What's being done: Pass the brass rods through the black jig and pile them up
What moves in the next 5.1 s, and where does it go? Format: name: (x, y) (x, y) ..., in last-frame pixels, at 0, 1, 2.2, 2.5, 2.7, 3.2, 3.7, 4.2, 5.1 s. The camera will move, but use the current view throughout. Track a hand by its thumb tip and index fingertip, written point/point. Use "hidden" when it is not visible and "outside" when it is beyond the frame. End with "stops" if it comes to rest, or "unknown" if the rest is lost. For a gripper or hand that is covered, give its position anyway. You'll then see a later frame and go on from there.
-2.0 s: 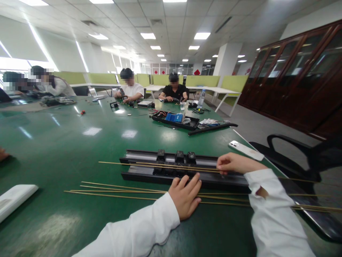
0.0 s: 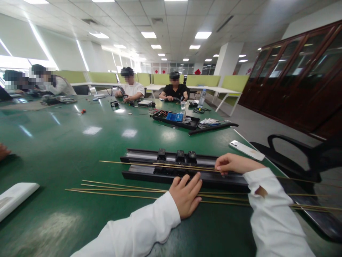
thin brass rod: (231, 172) (231, 172) (237, 174) (239, 174) (242, 174) (242, 175) (243, 175) (244, 175) (248, 173)
right hand: (215, 170)/(219, 173) (202, 169)/(203, 172) (212, 170)/(214, 173) (214, 171)/(216, 173) (215, 171)/(218, 174) (206, 166)/(208, 170) (199, 168)/(200, 170) (200, 169)/(202, 171) (208, 169)/(209, 171)

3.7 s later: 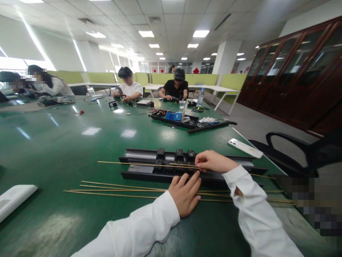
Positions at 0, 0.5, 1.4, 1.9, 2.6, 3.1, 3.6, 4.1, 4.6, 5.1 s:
thin brass rod: (240, 173) (242, 173) (246, 171) (251, 171) (257, 172) (260, 169) (253, 161) (231, 175) (205, 194) (198, 197)
right hand: (198, 167)/(199, 169) (199, 168)/(200, 169) (206, 167)/(207, 169) (212, 167)/(213, 169) (220, 169)/(220, 170) (221, 164)/(223, 167) (213, 155)/(209, 159) (172, 172)/(169, 176) (146, 194)/(141, 197) (130, 211)/(130, 207)

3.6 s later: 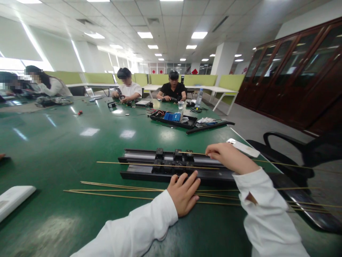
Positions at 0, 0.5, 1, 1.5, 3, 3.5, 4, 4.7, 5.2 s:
thin brass rod: (248, 159) (228, 173) (203, 192) (196, 195) hidden hidden hidden hidden hidden
left hand: (198, 198)/(201, 180) (180, 200)/(183, 194) (137, 201)/(142, 195) (112, 201)/(114, 194) (181, 193)/(181, 177) (183, 198)/(187, 180) (209, 208)/(207, 189) (203, 203)/(202, 185) (202, 202)/(201, 183)
right hand: (211, 154)/(207, 158) (171, 171)/(168, 175) (145, 192)/(141, 195) (130, 209)/(130, 205) (202, 169)/(198, 170) (200, 169)/(198, 170) (202, 167)/(198, 171) (203, 168)/(200, 171) (205, 168)/(202, 171)

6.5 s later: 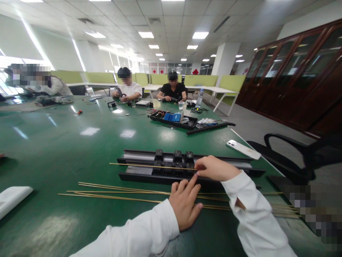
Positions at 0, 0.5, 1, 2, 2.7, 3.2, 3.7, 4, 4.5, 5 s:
thin brass rod: (172, 168) (173, 168) (178, 168) (187, 170) (192, 169) (196, 170) (200, 170) (203, 170) (208, 170) (211, 170)
right hand: (198, 173)/(196, 173) (201, 170)/(198, 174) (205, 171)/(202, 175) (216, 173)/(213, 175) (201, 169)/(197, 173) (206, 171)/(203, 174) (207, 171)/(205, 175) (210, 172)/(208, 175) (211, 171)/(207, 172) (201, 170)/(200, 175)

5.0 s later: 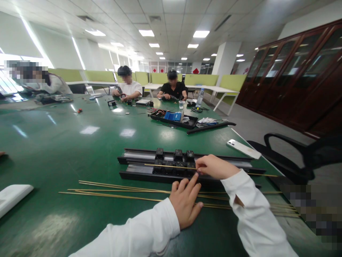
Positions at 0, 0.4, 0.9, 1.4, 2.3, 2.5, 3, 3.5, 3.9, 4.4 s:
thin brass rod: (211, 169) (215, 170) (219, 171) (224, 172) (229, 171) (230, 172) (234, 172) (241, 170) (250, 170) (253, 170)
right hand: (201, 169)/(200, 174) (205, 171)/(205, 175) (209, 171)/(210, 175) (214, 173)/(214, 177) (199, 171)/(198, 176) (199, 171)/(197, 175) (204, 171)/(201, 175) (213, 170)/(210, 172) (218, 170)/(216, 172) (221, 170)/(219, 172)

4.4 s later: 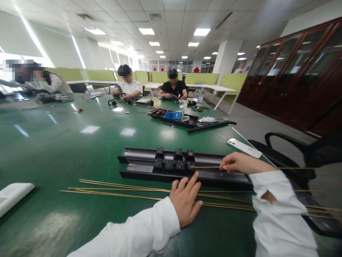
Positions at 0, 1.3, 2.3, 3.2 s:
thin brass rod: (255, 168) (236, 154) (205, 187) (206, 190)
left hand: (201, 203)/(201, 184) (175, 181)/(177, 165) (135, 182)/(140, 178) (140, 182)/(144, 182)
right hand: (223, 168)/(220, 170) (184, 156)/(180, 159) (195, 189)/(188, 184) (200, 190)/(192, 189)

